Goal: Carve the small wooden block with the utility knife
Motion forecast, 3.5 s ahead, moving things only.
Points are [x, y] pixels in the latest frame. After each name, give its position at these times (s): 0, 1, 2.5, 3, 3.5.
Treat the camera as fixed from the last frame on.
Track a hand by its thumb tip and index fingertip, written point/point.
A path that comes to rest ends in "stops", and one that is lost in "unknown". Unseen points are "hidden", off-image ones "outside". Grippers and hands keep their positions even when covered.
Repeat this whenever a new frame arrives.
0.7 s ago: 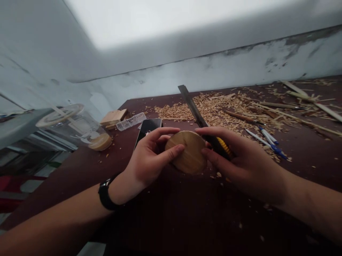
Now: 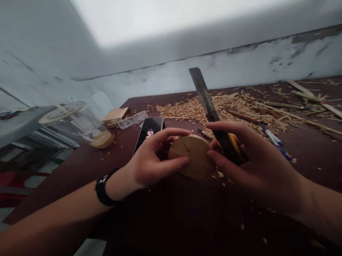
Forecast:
round wooden block: [192, 156] [192, 158] [179, 148] [182, 155] [179, 151]
yellow and black utility knife: [215, 121] [220, 126] [192, 162] [195, 169] [191, 164]
left hand: [190, 164]/[191, 135] [195, 171]/[195, 133] [208, 171]/[189, 137] [216, 178]/[197, 146] [207, 170]/[190, 139]
right hand: [212, 155]/[207, 128] [211, 145]/[211, 119] [201, 170]/[208, 172] [210, 168]/[211, 172] [205, 168]/[201, 167]

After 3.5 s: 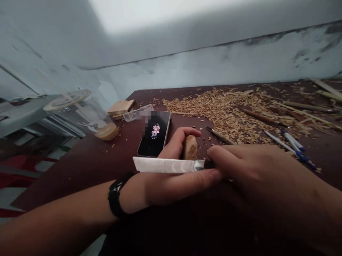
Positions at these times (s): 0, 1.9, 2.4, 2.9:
yellow and black utility knife: [201, 165] [204, 161] [208, 165] hidden
left hand: [223, 174]/[201, 137] [221, 176]/[213, 141] [222, 171]/[204, 143] [220, 161]/[197, 141]
right hand: [217, 170]/[212, 169] [217, 166]/[212, 166] [229, 162]/[220, 168] unknown

